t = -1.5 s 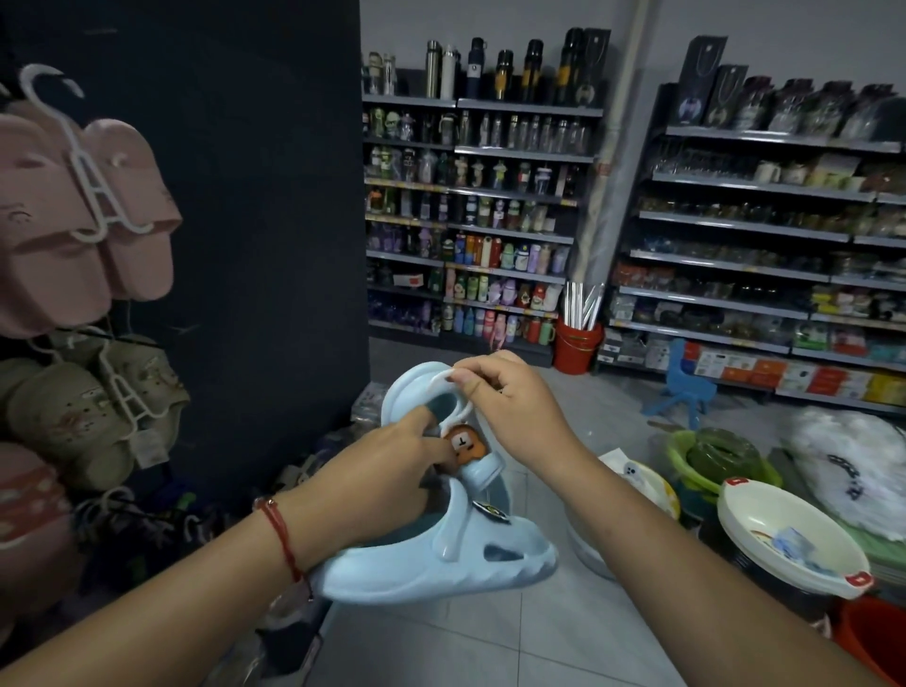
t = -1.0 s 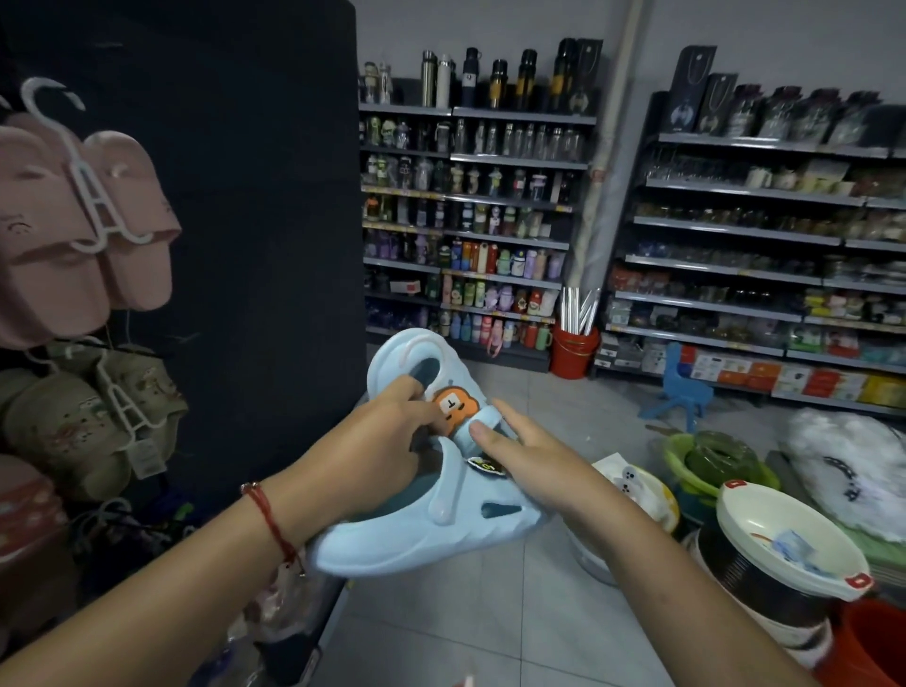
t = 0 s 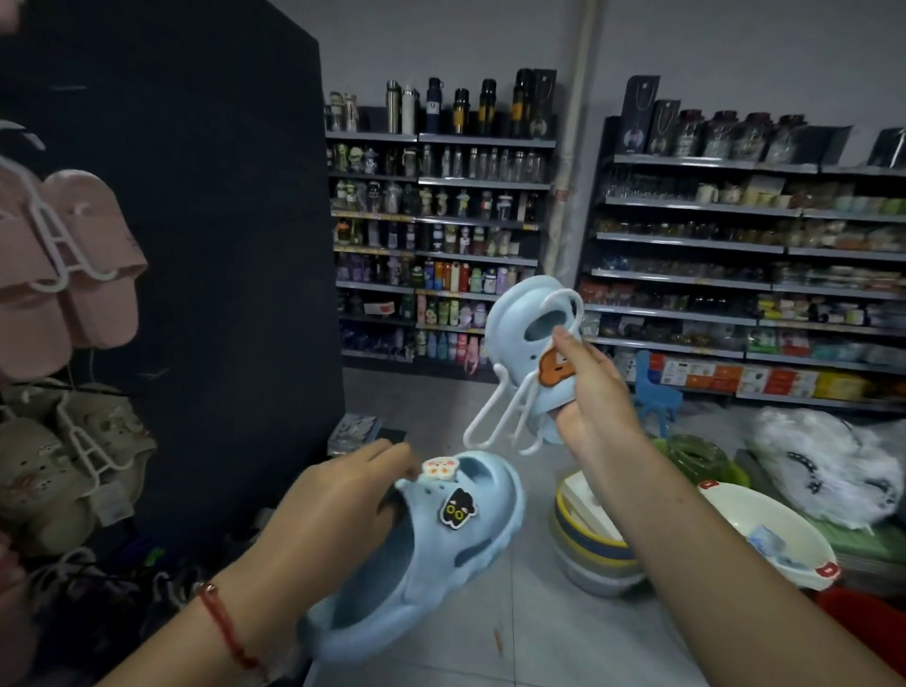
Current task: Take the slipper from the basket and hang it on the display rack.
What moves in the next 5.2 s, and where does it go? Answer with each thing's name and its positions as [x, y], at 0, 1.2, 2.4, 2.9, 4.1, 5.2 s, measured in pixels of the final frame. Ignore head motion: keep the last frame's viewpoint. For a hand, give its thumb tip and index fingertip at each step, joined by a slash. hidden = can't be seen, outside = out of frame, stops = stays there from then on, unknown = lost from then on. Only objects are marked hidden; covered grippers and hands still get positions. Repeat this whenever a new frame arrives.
light blue slipper with bear charm: [535, 354] [477, 413] [482, 391] [519, 361] [414, 404] [365, 391]
light blue slipper with white and black charms: [422, 550] [410, 441] [445, 509] [425, 536] [425, 534] [458, 455]
white plastic slipper hanger: [521, 390] [483, 473] [482, 451] [480, 484] [488, 477] [526, 423]
left hand: [404, 494]/[419, 478] [458, 502]/[468, 507] [442, 386]/[437, 420] [437, 399]/[440, 432] [439, 392]/[451, 411] [438, 453]/[422, 438]
right hand: [545, 331]/[554, 337] [479, 394]/[502, 398] [520, 389]/[524, 360] [554, 342]/[533, 343] [471, 458]/[480, 414] [529, 390]/[524, 404]

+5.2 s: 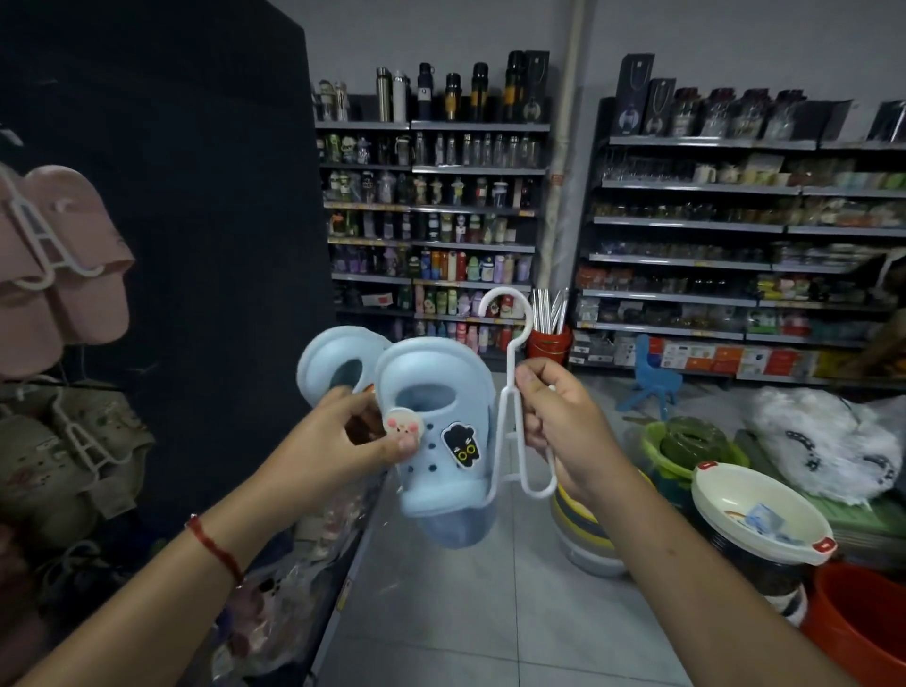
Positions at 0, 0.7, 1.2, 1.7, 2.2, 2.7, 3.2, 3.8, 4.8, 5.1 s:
light blue slipper with bear charm: [347, 375] [309, 398] [361, 389] [433, 415] [437, 404] [439, 432] [406, 427] [376, 419] [297, 339] [263, 380]
light blue slipper with white and black charms: [442, 436] [406, 428] [547, 386] [550, 395] [535, 426] [525, 430] [526, 355] [487, 335] [421, 302] [367, 349]
white plastic slipper hanger: [511, 404] [495, 487] [529, 409] [493, 407] [502, 373] [498, 391] [477, 399] [445, 385] [369, 292] [316, 322]
left hand: [420, 435]/[408, 422] [402, 384]/[379, 431] [367, 391]/[353, 377] [431, 395]/[422, 370] [485, 479]/[469, 340] [479, 498]/[467, 381] [434, 516]/[436, 407] [407, 510]/[401, 410] [340, 399]/[319, 323] [319, 416]/[291, 349]
right hand: [514, 372]/[508, 385] [501, 454]/[463, 441] [530, 375]/[522, 381] [475, 374]/[479, 387] [487, 341]/[479, 358] [494, 338]/[476, 364] [539, 348]/[529, 301] [473, 341]/[460, 289] [413, 255]/[399, 239] [290, 242]/[286, 253]

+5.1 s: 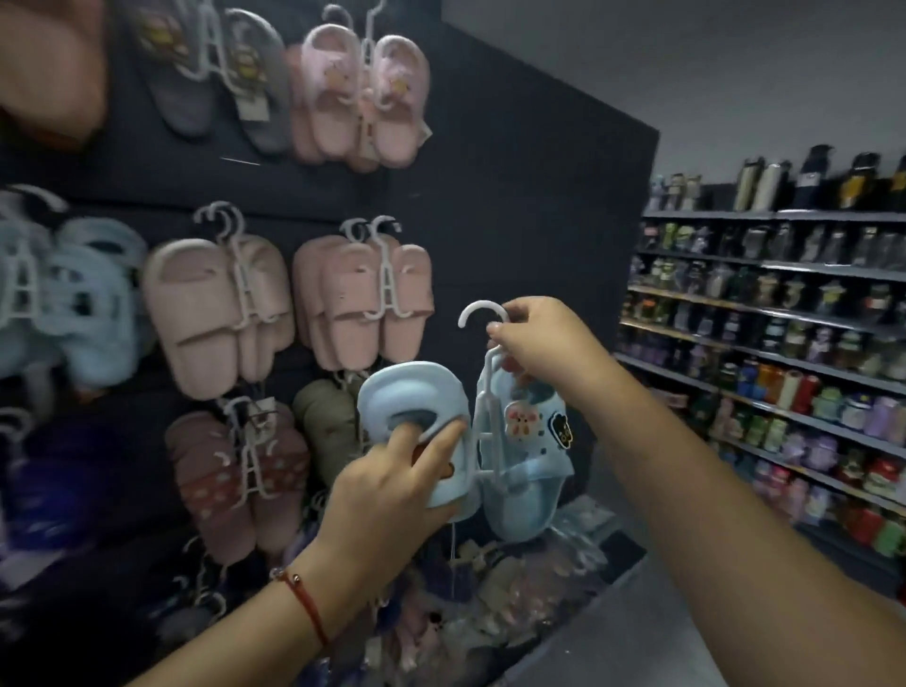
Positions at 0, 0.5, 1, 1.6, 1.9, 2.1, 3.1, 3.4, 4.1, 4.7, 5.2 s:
light blue slipper with bear charm: [420, 436] [131, 529] outside outside outside outside hidden hidden hidden hidden hidden
light blue slipper with white and black charms: [527, 450] [340, 479] [145, 389] [145, 322] [141, 314] [143, 317] hidden hidden hidden hidden hidden
white plastic slipper hanger: [488, 404] [294, 455] [26, 355] [40, 279] [32, 275] [38, 276] hidden hidden hidden hidden hidden
left hand: [454, 492]/[451, 419] [250, 571]/[156, 445] outside outside [5, 339]/outside [3, 344]/outside outside outside outside outside outside
right hand: [490, 326]/[487, 334] [318, 359]/[314, 364] [44, 248]/[42, 248] [53, 192]/[39, 195] [51, 199]/[43, 202] [53, 198]/[52, 203] outside outside outside outside outside

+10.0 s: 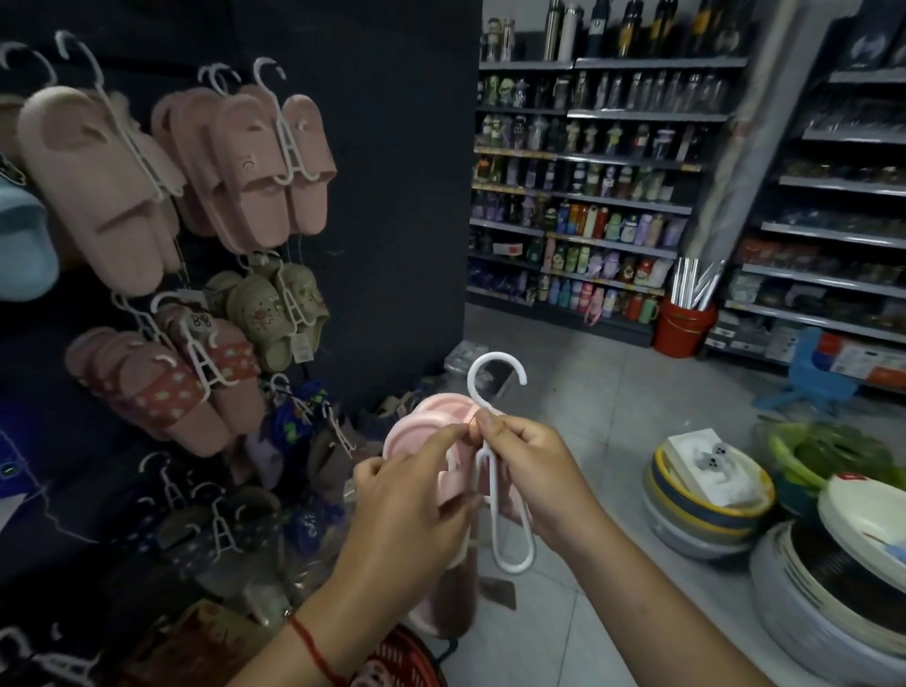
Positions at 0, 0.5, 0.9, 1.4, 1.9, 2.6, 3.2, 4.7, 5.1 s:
pink slipper with red-bow doll charm: [436, 503] [402, 540] [377, 546] [354, 517] [333, 480] [319, 459] [295, 491] hidden outside
pink slipper with red-bow doll charm: [495, 460] [486, 464] [443, 470] [427, 455] [421, 466] [399, 482] [392, 473] outside outside
white plastic slipper hanger: [491, 465] [444, 495] [425, 497] [387, 449] [372, 422] [368, 417] [355, 438] outside outside
left hand: [483, 488]/[473, 414] [441, 501]/[426, 436] [414, 502]/[398, 441] [379, 459]/[351, 404] [366, 432]/[346, 382] [353, 486]/[343, 417] [327, 530]/[227, 459] unknown
right hand: [473, 407]/[463, 443] [505, 448]/[503, 404] [457, 429]/[465, 398] [431, 441]/[455, 369] [432, 454]/[442, 392] [333, 371]/[347, 398] [330, 378]/[308, 382] unknown

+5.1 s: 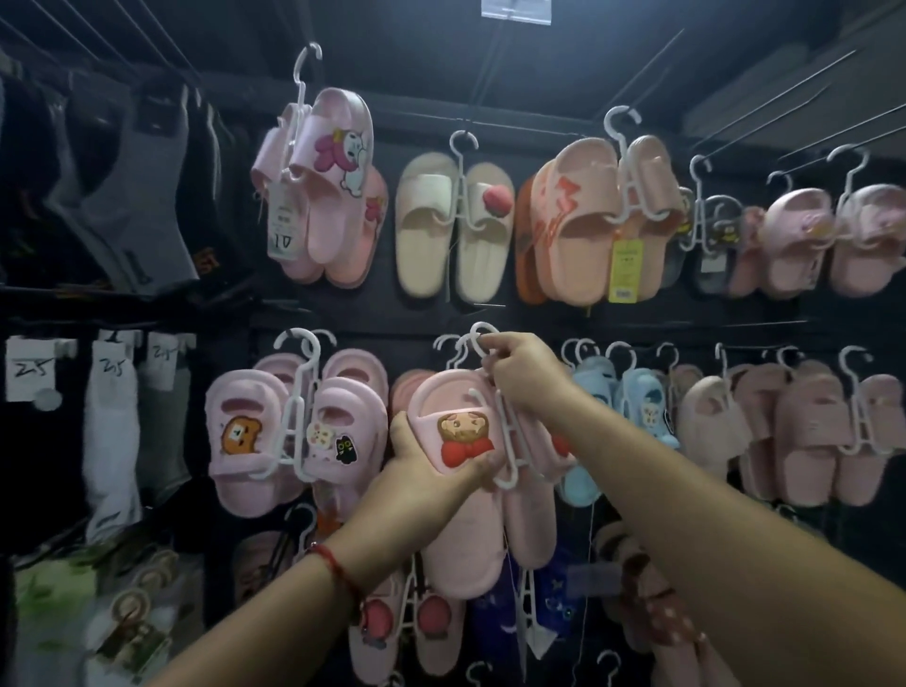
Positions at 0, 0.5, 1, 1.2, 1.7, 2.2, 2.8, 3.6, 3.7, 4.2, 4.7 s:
pink slipper with red-bow doll charm: [459, 475] [429, 485] [441, 461] [435, 471] [425, 463] [432, 459] hidden hidden hidden hidden hidden
pink slipper with red-bow doll charm: [532, 475] [518, 496] [519, 463] [509, 470] [500, 470] [509, 460] hidden hidden hidden hidden hidden
white plastic slipper hanger: [497, 411] [474, 441] [486, 408] [483, 423] [471, 417] [480, 421] hidden hidden hidden hidden hidden
left hand: [501, 454]/[418, 397] [454, 482]/[412, 421] [458, 458]/[407, 399] [453, 463]/[402, 407] [434, 462]/[385, 406] outside/[516, 681] outside outside outside outside outside
right hand: [489, 356]/[475, 339] [466, 388]/[458, 379] [475, 358]/[465, 347] [467, 372]/[462, 361] [465, 372]/[465, 367] outside outside outside outside outside outside

